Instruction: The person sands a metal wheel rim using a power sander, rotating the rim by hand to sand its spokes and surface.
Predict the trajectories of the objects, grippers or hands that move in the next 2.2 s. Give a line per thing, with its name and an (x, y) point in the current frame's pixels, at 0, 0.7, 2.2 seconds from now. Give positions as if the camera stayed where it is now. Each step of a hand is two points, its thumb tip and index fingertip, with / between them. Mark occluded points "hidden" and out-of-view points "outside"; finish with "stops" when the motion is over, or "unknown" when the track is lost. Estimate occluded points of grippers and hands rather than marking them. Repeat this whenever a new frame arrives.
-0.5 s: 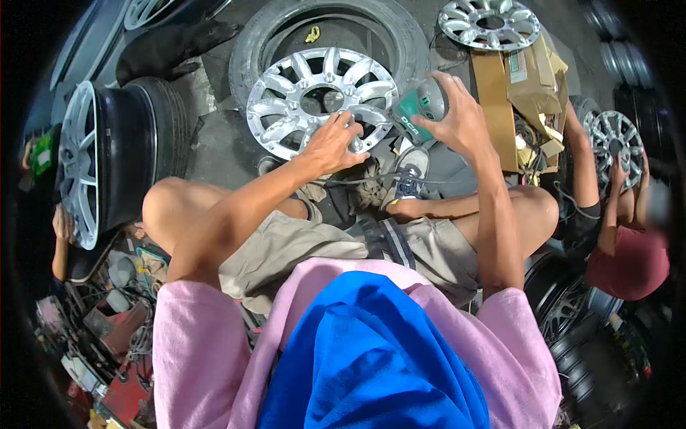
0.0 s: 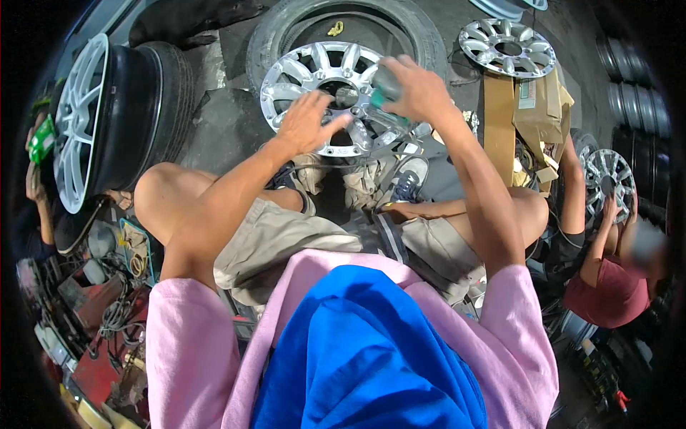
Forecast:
green and grey power sander: (390, 90) (403, 108) (411, 113)
left hand: (347, 123)/(331, 101) (308, 90)/(289, 82) (303, 91)/(290, 83)
right hand: (387, 103)/(384, 63) (403, 122)/(397, 80) (413, 121)/(423, 84)

